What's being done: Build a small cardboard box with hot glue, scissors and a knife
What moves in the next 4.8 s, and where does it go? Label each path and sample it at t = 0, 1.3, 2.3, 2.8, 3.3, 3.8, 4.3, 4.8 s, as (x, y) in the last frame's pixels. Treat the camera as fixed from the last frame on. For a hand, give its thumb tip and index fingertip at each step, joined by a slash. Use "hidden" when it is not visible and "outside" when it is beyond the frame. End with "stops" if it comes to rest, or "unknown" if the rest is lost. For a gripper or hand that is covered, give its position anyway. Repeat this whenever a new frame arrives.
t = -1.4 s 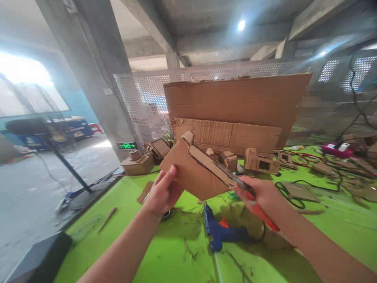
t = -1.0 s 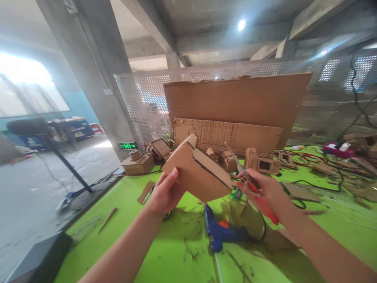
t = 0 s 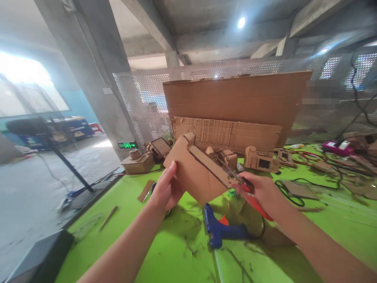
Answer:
small cardboard box: (196, 169) (200, 186) (195, 180) (195, 182) (195, 181) (202, 189) (198, 183) (196, 181)
green utility knife: (233, 193) (237, 191) (241, 162) (247, 169) (241, 177) (224, 196) (230, 176) (238, 174)
cardboard offcut strip: (222, 187) (222, 187) (224, 178) (224, 185) (224, 191) stops
left hand: (177, 161)/(185, 156) (191, 172)/(198, 179) (185, 169)/(196, 174) (187, 170)/(198, 176) (186, 170)/(198, 175) (192, 169)/(205, 178) stops

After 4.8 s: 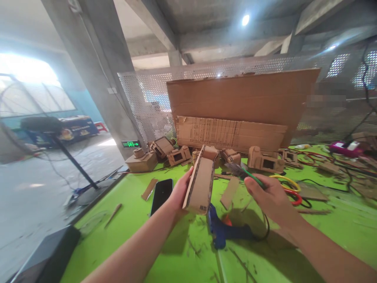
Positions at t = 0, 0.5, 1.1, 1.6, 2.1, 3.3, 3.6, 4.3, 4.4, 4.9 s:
small cardboard box: (200, 181) (201, 181) (201, 179) (202, 180) (201, 181) (208, 184) (209, 188) (210, 191) (209, 190) (206, 190)
green utility knife: (244, 175) (243, 172) (235, 191) (232, 196) (243, 191) (238, 195) (241, 191) (242, 190) (241, 188) (248, 191)
left hand: (195, 169)/(207, 175) (195, 169)/(207, 176) (193, 166)/(208, 175) (193, 166)/(210, 176) (191, 164)/(207, 179) (197, 167)/(213, 181) (198, 167)/(214, 179) (200, 169)/(216, 185) (199, 169)/(216, 185) (196, 168)/(212, 182)
right hand: (244, 178)/(252, 194) (243, 179)/(242, 190) (236, 200)/(224, 182) (235, 205)/(225, 191) (241, 198)/(232, 185) (240, 201)/(231, 188) (242, 196)/(234, 183) (241, 198)/(234, 185) (243, 194)/(236, 181) (246, 199)/(238, 184)

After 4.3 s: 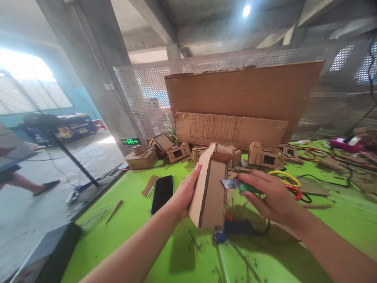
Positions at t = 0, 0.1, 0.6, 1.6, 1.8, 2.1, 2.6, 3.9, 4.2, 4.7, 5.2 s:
small cardboard box: (210, 187) (210, 186) (206, 186) (210, 190) (208, 189) (210, 190) (210, 194) (210, 191) (217, 212) (206, 182) (201, 177)
green utility knife: (242, 186) (242, 184) (248, 187) (246, 180) (248, 181) (243, 184) (243, 189) (244, 186) (258, 168) (235, 202) (236, 202)
left hand: (200, 166)/(217, 181) (199, 165)/(216, 181) (196, 164)/(212, 178) (201, 167)/(220, 185) (199, 166)/(218, 182) (200, 167)/(216, 178) (201, 169)/(218, 185) (199, 167)/(216, 182) (206, 172)/(215, 184) (195, 165)/(213, 175) (191, 166)/(208, 173)
right hand: (242, 194)/(234, 181) (243, 189)/(237, 177) (246, 194)/(238, 180) (245, 188)/(240, 176) (246, 190)/(239, 178) (243, 191)/(237, 178) (245, 193)/(238, 180) (244, 193)/(239, 180) (253, 175)/(250, 164) (239, 207)/(230, 197) (239, 209)/(229, 199)

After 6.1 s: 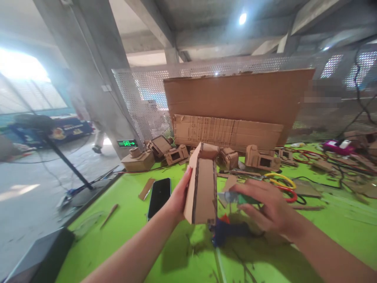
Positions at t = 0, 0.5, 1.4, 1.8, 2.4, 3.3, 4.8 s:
small cardboard box: (202, 185) (205, 194) (202, 187) (201, 186) (202, 186) (204, 184) (210, 203)
green utility knife: (239, 198) (235, 202) (233, 203) (234, 201) (231, 204) (232, 202) (258, 171)
left hand: (193, 168)/(211, 182) (196, 174)/(215, 190) (192, 170)/(210, 183) (193, 169)/(211, 182) (193, 170)/(211, 184) (194, 169)/(212, 183) (201, 177)/(218, 194)
right hand: (242, 203)/(234, 191) (241, 207)/(233, 194) (237, 210)/(229, 196) (237, 206)/(229, 193) (235, 214)/(226, 197) (236, 209)/(227, 197) (254, 175)/(251, 164)

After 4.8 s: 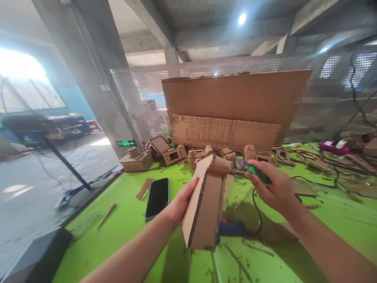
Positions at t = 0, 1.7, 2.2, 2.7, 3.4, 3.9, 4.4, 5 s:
small cardboard box: (206, 202) (206, 194) (208, 199) (210, 205) (214, 189) (215, 194) (216, 197) (224, 177)
green utility knife: (253, 171) (250, 171) (252, 171) (250, 176) (246, 174) (243, 176) (244, 176) (256, 163)
right hand: (249, 174)/(247, 163) (233, 179)/(234, 182) (233, 180)/(234, 176) (240, 192)/(231, 178) (231, 180)/(234, 179) (228, 184)/(231, 183) (228, 183)/(232, 182) (245, 167)/(242, 169)

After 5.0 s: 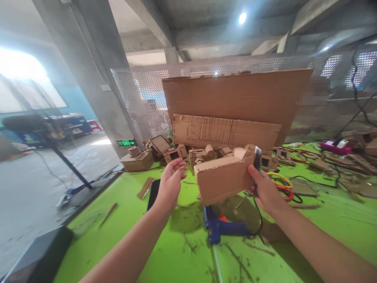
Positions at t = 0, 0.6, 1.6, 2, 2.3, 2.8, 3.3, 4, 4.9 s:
small cardboard box: (225, 177) (221, 189) (206, 170) (209, 171) (207, 169) (203, 166) (206, 169) (209, 172) (211, 174)
green utility knife: (257, 164) (252, 158) (230, 201) (241, 185) (230, 202) (230, 193) (230, 193) (234, 187) (237, 190)
right hand: (246, 167)/(243, 169) (246, 178)/(243, 179) (228, 210)/(220, 195) (236, 196)/(230, 183) (231, 211)/(224, 198) (230, 201)/(224, 189) (229, 201)/(224, 188) (232, 196)/(227, 184) (234, 197)/(230, 185)

